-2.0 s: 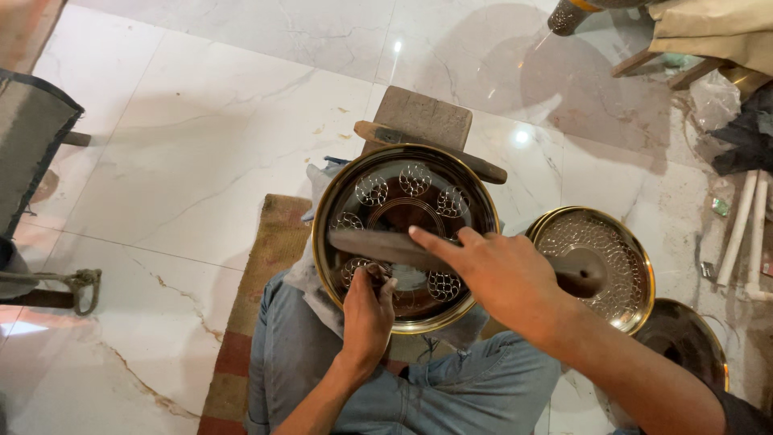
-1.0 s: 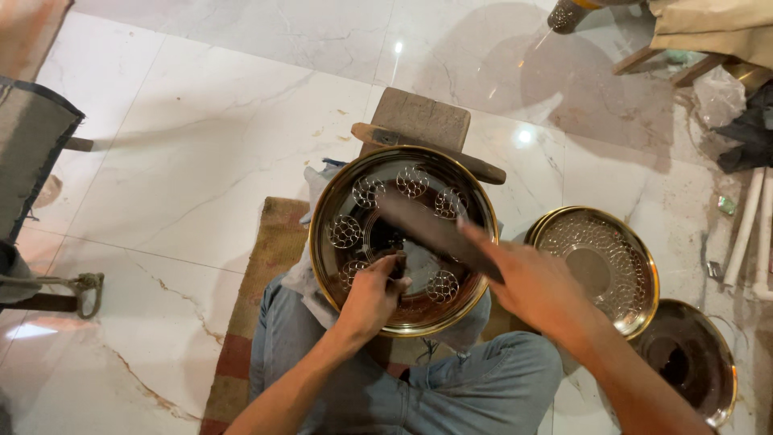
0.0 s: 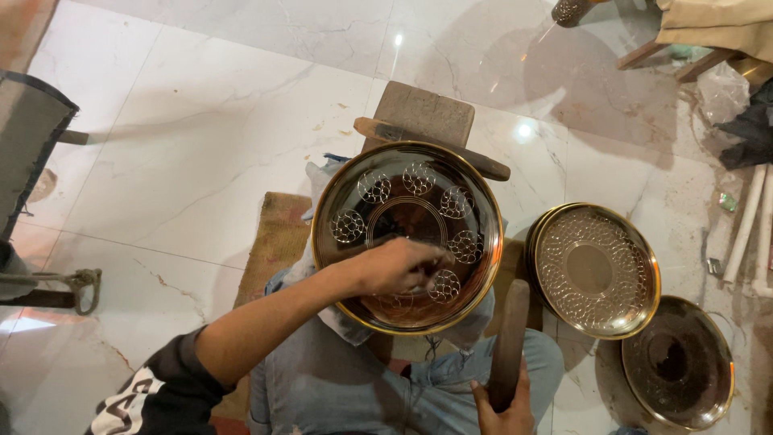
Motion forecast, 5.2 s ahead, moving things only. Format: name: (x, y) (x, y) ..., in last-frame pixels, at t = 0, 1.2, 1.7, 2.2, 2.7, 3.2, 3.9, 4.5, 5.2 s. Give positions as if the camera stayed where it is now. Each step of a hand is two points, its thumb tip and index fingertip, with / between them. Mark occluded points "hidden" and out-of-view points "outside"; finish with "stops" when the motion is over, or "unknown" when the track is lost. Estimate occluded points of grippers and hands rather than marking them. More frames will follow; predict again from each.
long dark wooden mallet stick: (507, 360) (463, 233) (477, 260) (446, 256) (428, 214) (441, 236) (536, 318) (520, 380) (543, 250)
small metal chasing punch: (432, 263) (392, 259) (375, 272) (364, 281) (376, 275) (392, 263) (440, 281) (415, 228) (412, 244)
left hand: (427, 280)/(452, 259) (395, 274)/(393, 260) (389, 275)/(374, 266) (384, 274)/(372, 272) (392, 273)/(379, 267) (403, 273)/(396, 266) (432, 297)/(453, 276) (429, 239)/(432, 214) (416, 259)/(424, 228)
right hand: (476, 384)/(524, 353) (478, 271)/(478, 200) (462, 262)/(402, 213) (469, 273)/(415, 215) (444, 245)/(419, 173) (484, 256)/(426, 215) (496, 346)/(524, 302) (488, 388)/(542, 376) (502, 298)/(533, 250)

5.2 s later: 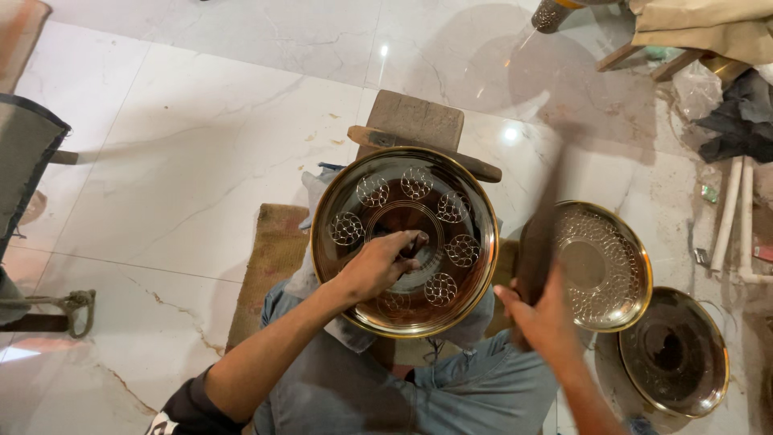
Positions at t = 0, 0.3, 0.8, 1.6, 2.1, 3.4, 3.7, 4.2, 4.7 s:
long dark wooden mallet stick: (539, 248) (441, 225) (482, 268) (526, 334) (487, 288) (484, 247) (512, 301) (521, 329) (526, 288)
small metal chasing punch: (411, 248) (390, 248) (420, 257) (428, 259) (421, 256) (405, 255) (425, 268) (421, 257) (419, 262)
left hand: (415, 263)/(421, 231) (401, 261)/(395, 243) (411, 271)/(432, 246) (416, 274)/(446, 252) (415, 273)/(429, 252) (411, 271)/(412, 245) (419, 286)/(435, 264) (413, 274)/(435, 248) (409, 276)/(430, 257)
right hand: (501, 297)/(530, 249) (470, 265)/(454, 196) (495, 299)/(504, 240) (480, 359)/(510, 339) (489, 315)/(514, 266) (496, 297)/(483, 240) (489, 329)/(517, 281) (483, 356)/(532, 321) (488, 312)/(527, 265)

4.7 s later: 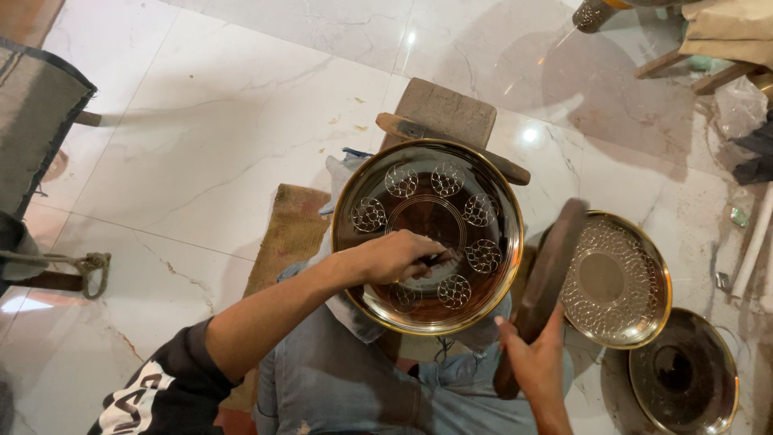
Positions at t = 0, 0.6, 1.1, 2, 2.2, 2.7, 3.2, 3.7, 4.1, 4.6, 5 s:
long dark wooden mallet stick: (541, 296) (456, 236) (458, 213) (557, 318) (504, 320) (528, 319) (498, 278) (477, 236) (435, 244) (492, 255) (491, 272)
small metal chasing punch: (435, 259) (383, 249) (383, 251) (431, 268) (434, 271) (427, 252) (424, 254) (399, 251) (368, 268) (384, 262) (418, 261)
left hand: (423, 271)/(446, 254) (397, 257)/(383, 253) (395, 257)/(382, 253) (427, 285)/(439, 266) (423, 282)/(440, 272) (424, 274)/(439, 247) (420, 273)/(436, 250) (403, 266)/(402, 244) (383, 271)/(368, 263) (393, 268)/(385, 260) (410, 277)/(420, 258)
right hand: (499, 316)/(546, 273) (490, 258)/(436, 208) (473, 258)/(455, 182) (509, 336)/(552, 311) (502, 345)/(535, 310) (497, 347)/(538, 309) (495, 309)/(512, 257) (492, 271)/(484, 207) (464, 259)/(407, 207) (486, 261)/(436, 208) (499, 294)/(506, 235)

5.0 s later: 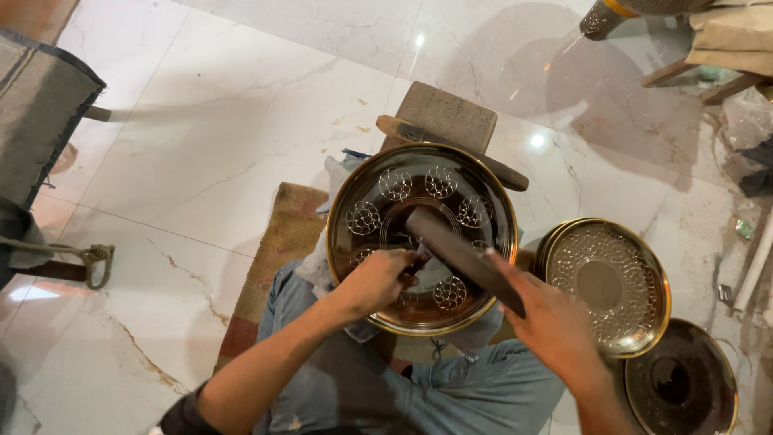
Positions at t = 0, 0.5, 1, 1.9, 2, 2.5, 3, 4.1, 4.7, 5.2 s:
long dark wooden mallet stick: (486, 275) (478, 346) (507, 320) (473, 259) (468, 248) (451, 260) (502, 346) (504, 374) (518, 400) (540, 318)
small metal chasing punch: (414, 262) (433, 291) (410, 258) (389, 252) (385, 256) (311, 263) (330, 268) (452, 314) (450, 321) (396, 269)
left hand: (405, 279)/(416, 260) (418, 312)/(439, 300) (412, 277)/(420, 248) (393, 269)/(395, 243) (393, 270)/(390, 244) (323, 254)/(325, 252) (355, 263)/(341, 254) (431, 328)/(465, 316) (429, 331)/(455, 326) (413, 282)/(401, 262)
right hand: (493, 298)/(501, 240) (473, 381)/(512, 346) (487, 349)/(524, 307) (483, 288)/(461, 227) (485, 275)/(461, 212) (472, 300)/(457, 229) (510, 363)/(472, 305) (476, 391)/(521, 375) (476, 389)/(490, 393) (508, 342)/(535, 322)

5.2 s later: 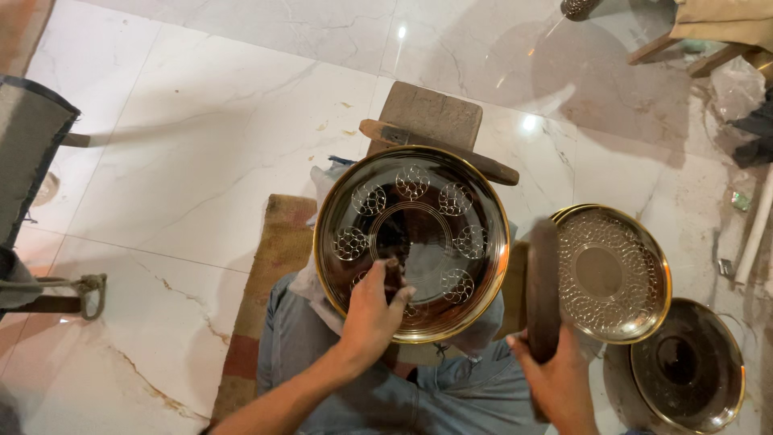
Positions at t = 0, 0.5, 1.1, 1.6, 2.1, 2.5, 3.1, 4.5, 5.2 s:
long dark wooden mallet stick: (542, 312) (455, 212) (480, 245) (509, 333) (492, 409) (510, 379) (550, 349) (501, 271) (521, 398)
small metal chasing punch: (393, 274) (385, 280) (402, 274) (439, 295) (447, 342) (457, 319) (445, 297) (425, 279) (448, 324)
left hand: (411, 287)/(397, 267) (402, 287)/(388, 275) (412, 287)/(409, 265) (434, 316)/(447, 300) (425, 342)/(453, 345) (439, 333)/(468, 321) (439, 314)/(455, 294) (429, 297)/(431, 277) (432, 334)/(448, 330)
right hand: (511, 338)/(537, 316) (458, 255)/(456, 184) (504, 283)/(481, 229) (502, 364)/(529, 322) (468, 404)/(509, 382) (485, 406)/(542, 378) (503, 373)/(538, 335) (510, 304)/(520, 244) (476, 400)/(516, 377)

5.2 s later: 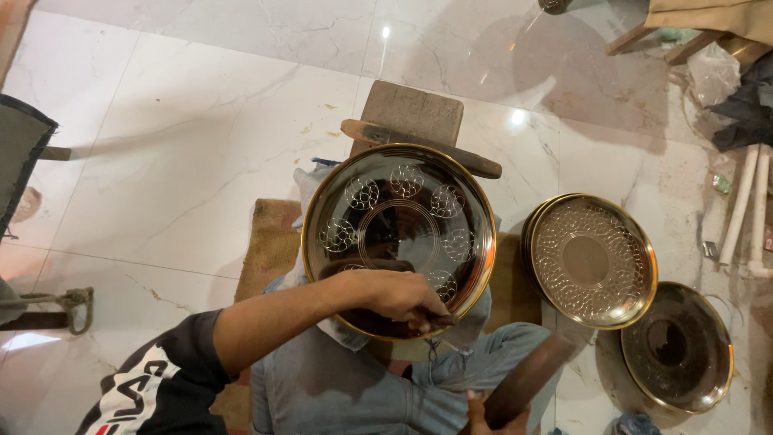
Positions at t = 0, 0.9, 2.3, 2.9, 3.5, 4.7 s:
long dark wooden mallet stick: (517, 389) (518, 331) (436, 234) (493, 268) (524, 365) (481, 314)
small metal chasing punch: (440, 319) (439, 292) (385, 275) (418, 277) (439, 310) (234, 314)
left hand: (424, 330)/(440, 325) (428, 307)/(447, 289) (395, 287)/(392, 275) (417, 293)/(426, 273) (430, 327)/(448, 315) (244, 301)/(238, 306)
right hand: (473, 393)/(511, 368) (497, 359)/(530, 319) (476, 265)/(421, 217) (503, 302)/(504, 244) (481, 377)/(513, 346) (483, 323)/(447, 273)

